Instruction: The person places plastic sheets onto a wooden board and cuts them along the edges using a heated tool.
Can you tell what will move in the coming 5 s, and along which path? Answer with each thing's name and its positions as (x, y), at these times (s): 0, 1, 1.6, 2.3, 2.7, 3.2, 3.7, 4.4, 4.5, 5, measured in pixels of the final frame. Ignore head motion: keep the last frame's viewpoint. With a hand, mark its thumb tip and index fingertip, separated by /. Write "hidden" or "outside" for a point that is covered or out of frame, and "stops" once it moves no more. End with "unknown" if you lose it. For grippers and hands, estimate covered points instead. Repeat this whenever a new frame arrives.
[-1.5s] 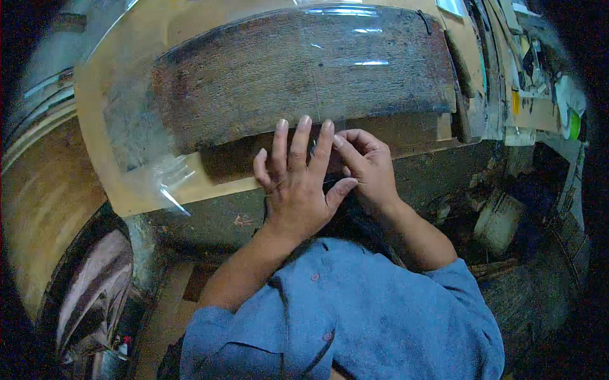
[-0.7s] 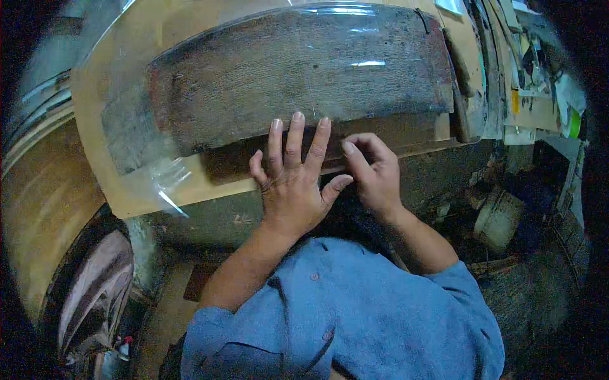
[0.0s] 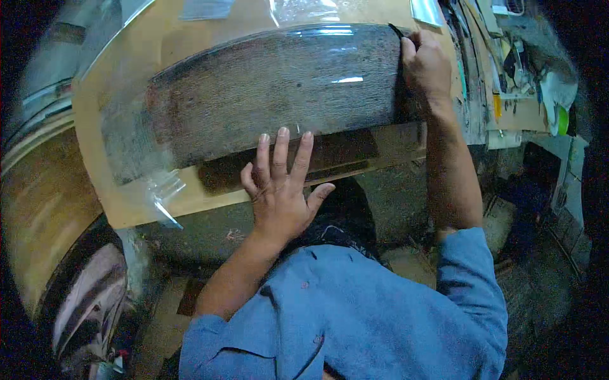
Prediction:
thin dark heated stick: (397, 31) (313, 130) (325, 110) (400, 38) stops
clear plastic sheet: (297, 80) (297, 80) (297, 80) (297, 80) (291, 94) (288, 98) (269, 114) (256, 114) (254, 115) (252, 135)
left hand: (331, 184)/(308, 137) (328, 186)/(309, 138) (328, 186)/(307, 138) (298, 171)/(280, 152) (291, 171)/(294, 175) (283, 174)/(285, 172) (254, 186)/(266, 193) (248, 210)/(255, 216) (246, 209)/(254, 216) (229, 204)/(238, 213)
right hand: (404, 36)/(412, 36) (339, 135)/(333, 124) (349, 120)/(343, 108) (408, 63)/(408, 59) (314, 161)/(310, 160) (318, 159)/(309, 162) (322, 177)/(317, 184) (318, 203)/(310, 210) (311, 206)/(305, 213) (310, 209)/(305, 217)

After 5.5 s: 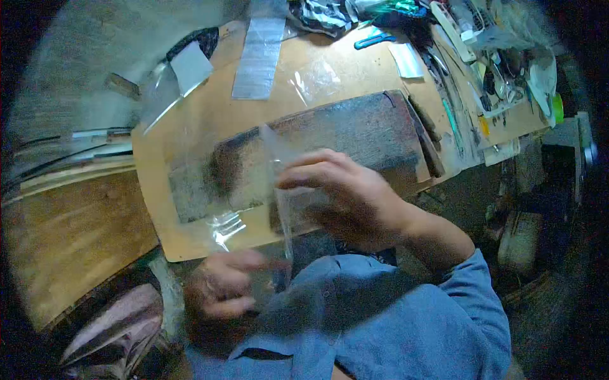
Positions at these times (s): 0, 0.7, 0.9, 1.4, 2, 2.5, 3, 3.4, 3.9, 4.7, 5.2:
clear plastic sheet: (281, 190) (282, 156) (284, 154) (301, 150) (301, 151) (308, 150) stops
small clear plastic strip: hidden hidden hidden hidden hidden (421, 169) (392, 175) (344, 219) (331, 212) (339, 202) (338, 201)
left hand: (248, 296)/(240, 297) (185, 159)/(168, 142) (260, 169)/(239, 142) (295, 177)/(284, 145) unknown
right hand: (301, 206)/(296, 177) (308, 123)/(311, 129) (317, 106)/(320, 110) (333, 155)/(330, 126) (330, 172)/(331, 140) (408, 169)/(425, 161) (398, 180)/(400, 178) (353, 232)/(351, 226) (335, 221)/(336, 221) (335, 195)/(337, 193) (352, 199)/(344, 165)

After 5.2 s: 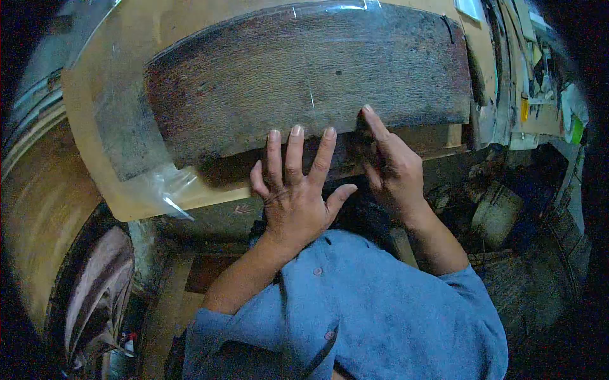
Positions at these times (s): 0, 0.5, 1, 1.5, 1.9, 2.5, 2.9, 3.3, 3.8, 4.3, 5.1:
thin dark heated stick: (448, 30) (448, 30) (446, 31) (335, 130) (330, 127) (438, 68) (440, 73) stops
clear plastic sheet: (306, 72) (306, 72) (306, 72) (306, 72) (306, 72) (306, 72) (306, 72) (306, 81) (236, 88) (143, 136) (134, 108)
right hand: (366, 158)/(368, 107) (446, 88)/(458, 72) (458, 37)/(460, 36) (362, 143)/(356, 125) (352, 143)/(348, 125) (452, 81)/(453, 70) (412, 139)/(413, 132) (332, 150)/(327, 146) (332, 208)/(330, 188) (302, 234)/(296, 212) unknown

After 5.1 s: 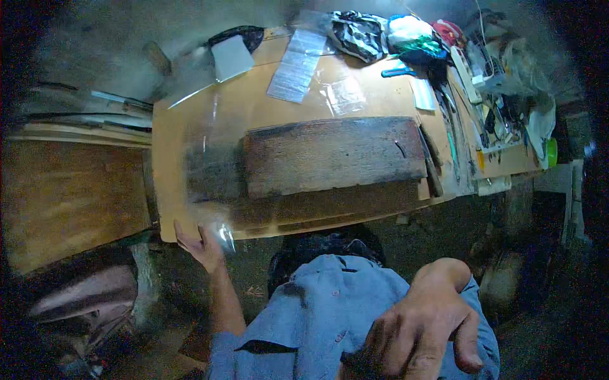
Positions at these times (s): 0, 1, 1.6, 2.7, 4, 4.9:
clear plastic sheet: (344, 95) (338, 96) (323, 94) (330, 147) (334, 151) (344, 151)
left hand: (200, 223)/(175, 220) (328, 104)/(324, 98) (315, 84)/(313, 80) (322, 168)/(322, 146) (317, 175)/(312, 145) (326, 202)/(310, 174)
right hand: (489, 367)/outside (423, 246)/(407, 230) (420, 223)/(408, 210) (362, 162)/(359, 166) (378, 175)/(389, 172) (437, 111)/(439, 114)

